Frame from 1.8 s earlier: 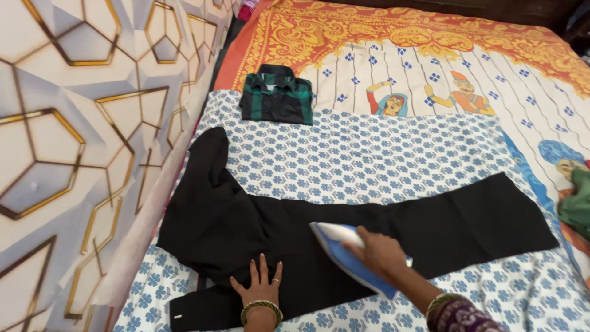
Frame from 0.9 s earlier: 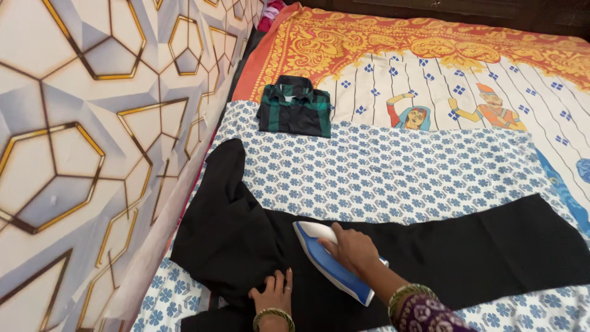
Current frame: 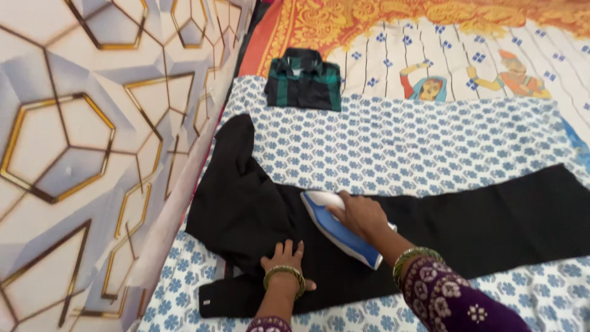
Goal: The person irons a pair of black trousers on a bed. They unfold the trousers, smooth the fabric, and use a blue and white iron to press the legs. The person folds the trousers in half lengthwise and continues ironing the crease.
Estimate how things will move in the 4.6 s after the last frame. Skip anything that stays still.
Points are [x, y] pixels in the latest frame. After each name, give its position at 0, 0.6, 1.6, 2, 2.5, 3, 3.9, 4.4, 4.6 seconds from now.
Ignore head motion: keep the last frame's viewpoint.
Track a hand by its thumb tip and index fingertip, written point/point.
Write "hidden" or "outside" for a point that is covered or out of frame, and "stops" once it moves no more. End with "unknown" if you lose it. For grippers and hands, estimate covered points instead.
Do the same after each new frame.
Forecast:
blue and white iron: [344, 227] [366, 253] [343, 233] [322, 219] [311, 214] [304, 209] [277, 194] [273, 193] [286, 198]
black trousers: [355, 240] [355, 240] [341, 221] [338, 225] [338, 223] [335, 221] [329, 226] [348, 230] [348, 230]
left hand: [315, 291]/[299, 243] [308, 293]/[295, 247] [258, 202]/[260, 180] [244, 223]/[241, 201] [265, 198]/[256, 191] [223, 206]/[224, 191] [236, 203]/[228, 184] [241, 210]/[233, 191] [243, 209]/[236, 194]
right hand: [328, 207]/[343, 197] [351, 242]/[363, 229] [329, 225]/[340, 214] [308, 207]/[321, 195] [294, 203]/[306, 192] [289, 203]/[299, 191] [260, 187]/[269, 173] [256, 181]/[268, 170] [271, 183]/[285, 169]

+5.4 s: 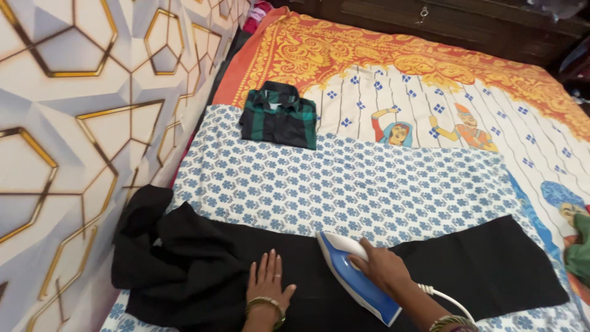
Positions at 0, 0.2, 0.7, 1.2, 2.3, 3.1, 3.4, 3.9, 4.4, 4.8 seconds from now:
blue and white iron: [361, 276] [378, 282] [318, 294] [325, 274] [433, 296] [329, 275] [344, 283] [375, 278] [391, 280] [351, 279]
black trousers: [323, 277] [323, 277] [323, 277] [323, 277] [311, 275] [301, 283] [287, 284] [276, 278] [309, 269] [309, 269]
left hand: [294, 284]/[276, 257] [288, 286]/[269, 260] [280, 300]/[260, 267] [283, 300]/[269, 271] [261, 250]/[256, 223] [215, 233]/[209, 228] [188, 225]/[181, 222] [178, 227]/[173, 224] [298, 251]/[292, 226] [312, 270]/[302, 245]
right hand: [349, 257]/[363, 242] [364, 264]/[378, 252] [308, 285]/[309, 257] [315, 253]/[318, 231] [423, 279]/[424, 257] [318, 264]/[319, 239] [334, 273]/[335, 248] [367, 259]/[373, 238] [386, 254]/[395, 238] [341, 260]/[346, 236]

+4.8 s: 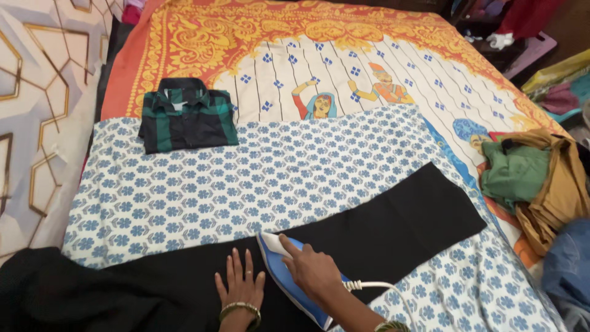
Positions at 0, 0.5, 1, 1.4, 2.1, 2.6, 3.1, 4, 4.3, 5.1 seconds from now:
blue and white iron: [298, 278] [370, 245] [366, 258] [297, 259] [313, 260] [320, 252] [330, 254] [350, 244] [364, 254] [385, 241]
left hand: [263, 274]/[247, 251] [270, 275]/[245, 258] [266, 274]/[242, 256] [259, 276]/[233, 259] [275, 283]/[249, 257] [276, 281]/[250, 257] [274, 281]/[246, 256] [313, 274]/[288, 250] [311, 277]/[285, 251] [306, 277]/[278, 255]
right hand: [283, 261]/[283, 234] [364, 224]/[367, 204] [360, 249]/[363, 233] [282, 253]/[283, 231] [299, 242]/[306, 224] [306, 232]/[315, 216] [317, 232]/[327, 216] [338, 223]/[347, 207] [354, 232]/[362, 217] [377, 220]/[386, 205]

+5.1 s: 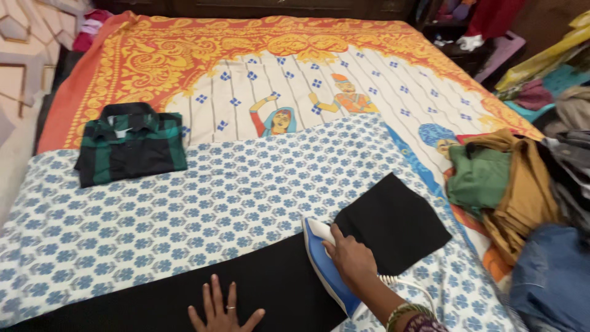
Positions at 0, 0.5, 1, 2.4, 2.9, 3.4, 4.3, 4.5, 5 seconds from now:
blue and white iron: [334, 265] [347, 255] [327, 275] outside outside outside outside outside [300, 313]
left hand: [260, 309]/[231, 286] [253, 315]/[225, 291] [199, 327]/[172, 313] outside outside outside outside outside outside/[229, 331]
right hand: [324, 243]/[335, 225] [337, 233]/[347, 219] [315, 256]/[323, 238] outside/[249, 321] outside outside outside outside/[296, 317] [290, 289]/[305, 283]

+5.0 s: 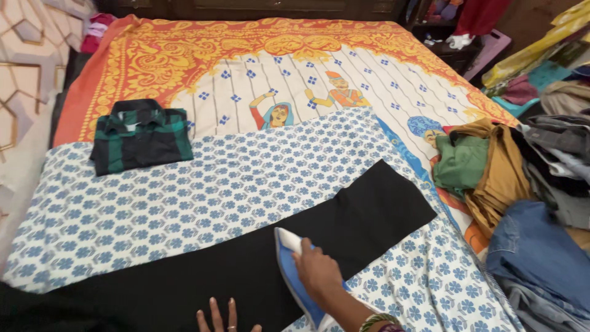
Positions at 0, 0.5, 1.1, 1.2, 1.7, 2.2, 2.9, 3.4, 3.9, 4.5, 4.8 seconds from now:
blue and white iron: [302, 275] [382, 251] [326, 245] [348, 240] [361, 241] [342, 231] [351, 224] [342, 218] [360, 219] [369, 221] [364, 218]
black trousers: [226, 281] [226, 281] [226, 281] [226, 281] [226, 281] [352, 219] [363, 212] [365, 211] [379, 201] [369, 203] [369, 203]
left hand: [258, 318]/[239, 294] [258, 293]/[234, 287] [300, 256]/[285, 243] [305, 250]/[289, 238] [344, 217]/[329, 227] [341, 220]/[336, 231] [344, 212]/[339, 221] [336, 212]/[330, 217] [349, 201]/[353, 206] [316, 228]/[307, 215] [315, 238]/[306, 221]
right hand: [293, 254]/[306, 250] [376, 227]/[387, 227] [311, 235]/[309, 215] [335, 223]/[335, 205] [360, 216]/[358, 210] [414, 212]/[430, 203] [412, 187]/[425, 182] [394, 171]/[403, 168] [397, 173]/[398, 177] [358, 206]/[360, 197] [349, 208]/[346, 192]

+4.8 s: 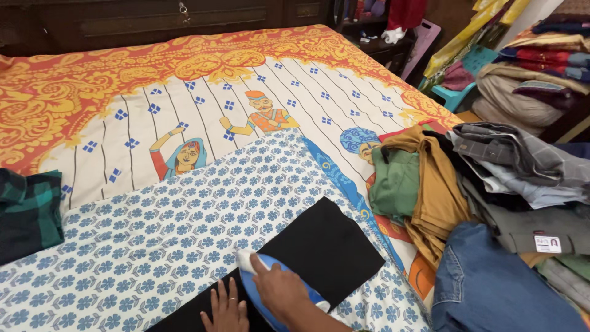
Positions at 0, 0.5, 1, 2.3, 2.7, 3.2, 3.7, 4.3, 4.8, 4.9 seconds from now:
blue and white iron: [277, 290] [296, 272] [332, 261] [373, 259] [278, 283] [329, 247] [341, 227] [370, 262] [307, 324] [316, 318]
left hand: [243, 300]/[232, 280] [257, 296]/[237, 277] [270, 306]/[248, 280] [258, 284]/[230, 261] [246, 294]/[217, 269] [260, 294]/[231, 273] [284, 301]/[251, 274] [247, 320]/[236, 298] outside/[243, 309] outside/[263, 302]
right hand: [255, 281]/[254, 255] [282, 255]/[285, 232] [310, 244]/[313, 223] [363, 229]/[369, 211] [264, 275]/[264, 248] [309, 229]/[306, 207] [332, 201]/[338, 186] [360, 234]/[367, 213] [285, 310]/[289, 280] [298, 307]/[301, 278]

